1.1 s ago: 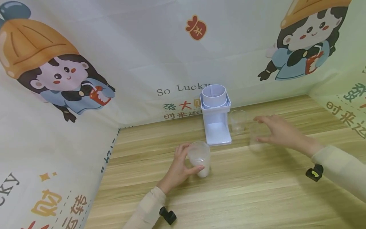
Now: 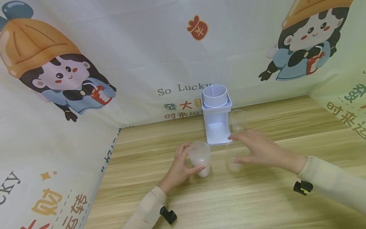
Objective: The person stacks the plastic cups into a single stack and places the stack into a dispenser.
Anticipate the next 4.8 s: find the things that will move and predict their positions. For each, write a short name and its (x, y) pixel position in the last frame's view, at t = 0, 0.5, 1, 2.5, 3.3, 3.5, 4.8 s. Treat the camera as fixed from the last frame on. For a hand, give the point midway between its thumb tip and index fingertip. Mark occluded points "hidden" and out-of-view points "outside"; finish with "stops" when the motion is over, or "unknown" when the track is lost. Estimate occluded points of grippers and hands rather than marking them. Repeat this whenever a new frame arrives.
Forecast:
clear plastic cup: (235, 156) (225, 158) (223, 156) (208, 136) (197, 139) (197, 142) (199, 153)
right hand: (224, 146) (215, 148) (213, 144) (199, 127) (188, 131) (187, 135) (190, 147)

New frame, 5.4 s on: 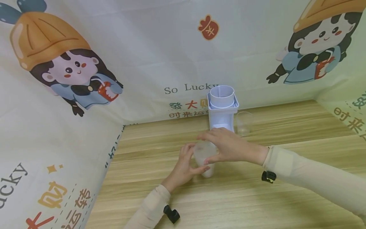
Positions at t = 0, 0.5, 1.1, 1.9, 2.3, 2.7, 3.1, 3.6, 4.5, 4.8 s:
clear plastic cup: (245, 123) (245, 123) (245, 123) (245, 123) (245, 123) (248, 122) (247, 122) (246, 123) (254, 129) (258, 135)
right hand: (196, 148) (209, 146) (232, 146) (238, 131) (236, 122) (234, 116) (233, 116) (234, 115) (240, 121) (243, 126)

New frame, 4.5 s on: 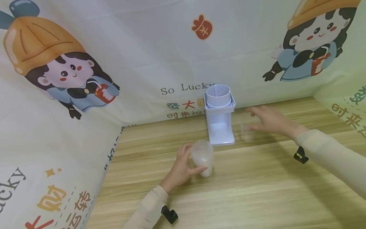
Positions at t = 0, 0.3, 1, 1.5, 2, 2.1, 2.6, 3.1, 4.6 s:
clear plastic cup: (248, 128) (251, 133) (251, 148) (243, 154) (231, 157) (229, 157) (226, 157) (225, 147) (199, 137)
right hand: (237, 119) (240, 125) (241, 138) (233, 143) (223, 146) (221, 146) (217, 144) (217, 134) (193, 130)

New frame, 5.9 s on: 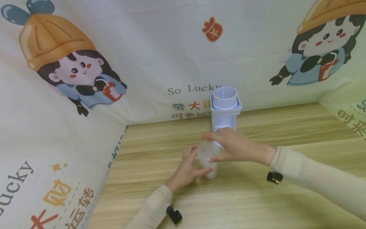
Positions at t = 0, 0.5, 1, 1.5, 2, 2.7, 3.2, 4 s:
stack of clear plastic cups: (209, 160) (209, 159) (211, 154) (219, 129) (223, 93) (228, 67) (226, 77) (226, 86)
left hand: (203, 155) (201, 155) (203, 151) (210, 128) (213, 95) (213, 70) (212, 78) (213, 88)
right hand: (200, 147) (205, 147) (207, 142) (215, 115) (220, 77) (225, 52) (222, 62) (221, 74)

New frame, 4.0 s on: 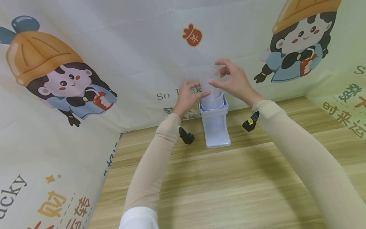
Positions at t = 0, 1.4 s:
stack of clear plastic cups: (211, 87) (212, 96)
right hand: (206, 76) (208, 86)

